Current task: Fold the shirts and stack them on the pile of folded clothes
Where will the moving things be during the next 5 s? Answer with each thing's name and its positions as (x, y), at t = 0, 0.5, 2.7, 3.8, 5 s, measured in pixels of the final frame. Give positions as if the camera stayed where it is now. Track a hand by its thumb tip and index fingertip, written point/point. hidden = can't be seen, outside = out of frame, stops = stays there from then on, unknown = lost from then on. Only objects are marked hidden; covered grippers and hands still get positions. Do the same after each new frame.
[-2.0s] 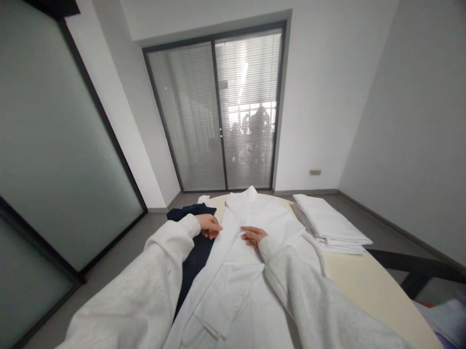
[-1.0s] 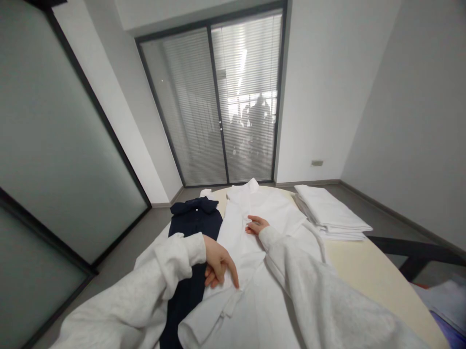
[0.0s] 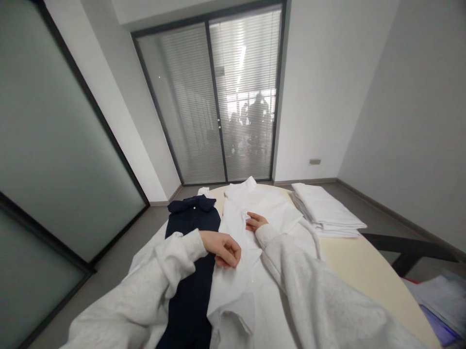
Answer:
white button-up shirt: (249, 258) (246, 258) (241, 245) (251, 254) (247, 255)
left hand: (234, 264)/(232, 266) (220, 343)/outside (248, 219)/(248, 211) (245, 219)/(251, 213) (239, 214)/(243, 213)
right hand: (245, 220)/(247, 212) (246, 219)/(248, 212) (246, 209)/(246, 205) unknown

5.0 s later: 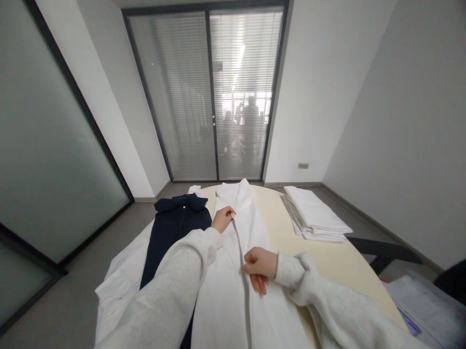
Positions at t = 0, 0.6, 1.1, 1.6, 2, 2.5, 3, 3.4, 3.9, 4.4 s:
white button-up shirt: (239, 260) (240, 256) (241, 250) (241, 240) (242, 243) (242, 246) (242, 242) (240, 243) (241, 241) (240, 238)
left hand: (231, 216)/(235, 215) (236, 218)/(239, 215) (234, 222)/(238, 212) (244, 207)/(242, 204) (242, 211)/(241, 203) stops
right hand: (235, 274)/(252, 281) (248, 220)/(246, 213) (248, 222)/(249, 213) (250, 213)/(250, 206) (250, 210)/(251, 203) (251, 208)/(254, 205) (252, 208)/(252, 199) (252, 208)/(252, 201) (250, 208)/(248, 202) (244, 200)/(244, 195)

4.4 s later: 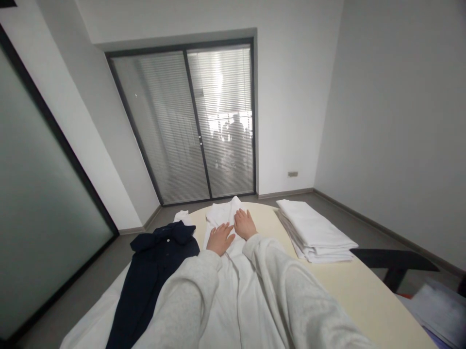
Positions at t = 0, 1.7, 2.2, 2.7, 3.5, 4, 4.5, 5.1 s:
white button-up shirt: (235, 272) (230, 289) (230, 277) (229, 281) (237, 313) (234, 326) (232, 305) (236, 292)
left hand: (234, 236)/(234, 227) (211, 228)/(207, 226) (212, 231)/(210, 231) (213, 233)/(213, 219) (204, 251)/(207, 252) (201, 246)/(199, 256) (212, 237)/(211, 241) (213, 239)/(214, 234)
right hand: (236, 222)/(235, 217) (227, 244)/(226, 236) (240, 229)/(244, 223) (241, 224)/(238, 222) (259, 261)/(252, 256) (254, 243)/(260, 251) unknown

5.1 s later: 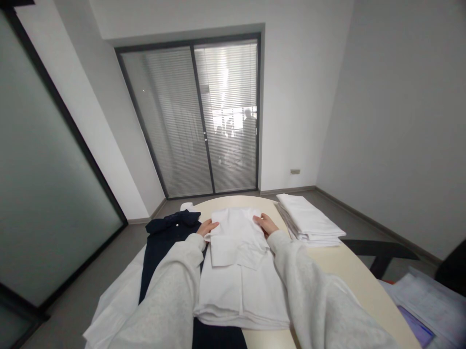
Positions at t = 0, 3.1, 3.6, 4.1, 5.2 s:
white button-up shirt: (240, 266) (241, 250) (235, 234) stops
left hand: (220, 223)/(220, 220) (220, 234)/(219, 230) (219, 239)/(219, 222) (217, 236)/(220, 230) (222, 239)/(221, 220)
right hand: (254, 217)/(256, 218) (260, 233)/(259, 228) (258, 222)/(257, 215) (255, 229)/(260, 215) (260, 238)/(254, 217)

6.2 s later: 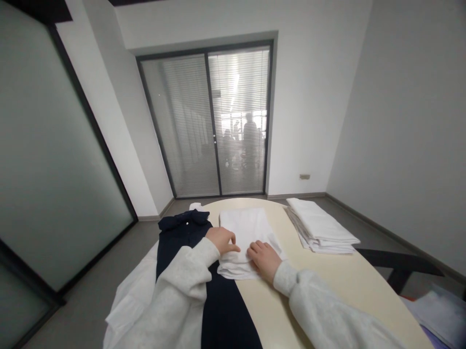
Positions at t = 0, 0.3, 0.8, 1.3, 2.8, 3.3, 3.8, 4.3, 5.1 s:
white button-up shirt: (245, 240) (248, 245) (251, 249) (253, 255) (250, 250) (250, 249) (253, 252) (252, 252) (252, 243)
left hand: (240, 253)/(232, 246) (244, 287)/(241, 265) (242, 289)/(237, 277) (251, 235)/(251, 224) (243, 233)/(235, 223) (243, 234)/(235, 223) (240, 233)/(233, 223) (233, 233)/(226, 230) (231, 225)/(230, 215)
right hand: (254, 259)/(250, 256) (256, 266)/(253, 259) (263, 292)/(255, 277) (251, 232)/(253, 221) (250, 252)/(249, 235) (249, 287)/(240, 261) (262, 249)/(257, 234) (268, 236)/(273, 228) (271, 226)/(265, 225)

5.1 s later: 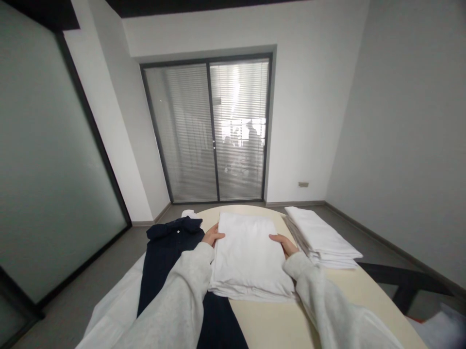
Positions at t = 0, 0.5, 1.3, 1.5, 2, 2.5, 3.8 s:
left hand: (228, 234)/(227, 223) (227, 237)/(226, 230) (219, 240)/(218, 242) (221, 243)/(220, 246) (228, 232)/(235, 231) (245, 254)/(246, 238) (249, 255)/(250, 241)
right hand: (270, 237)/(264, 235) (272, 239)/(269, 229) (272, 240)/(272, 237) (276, 236)/(274, 236) (245, 258)/(240, 243) (250, 258)/(249, 240) (264, 249)/(276, 236)

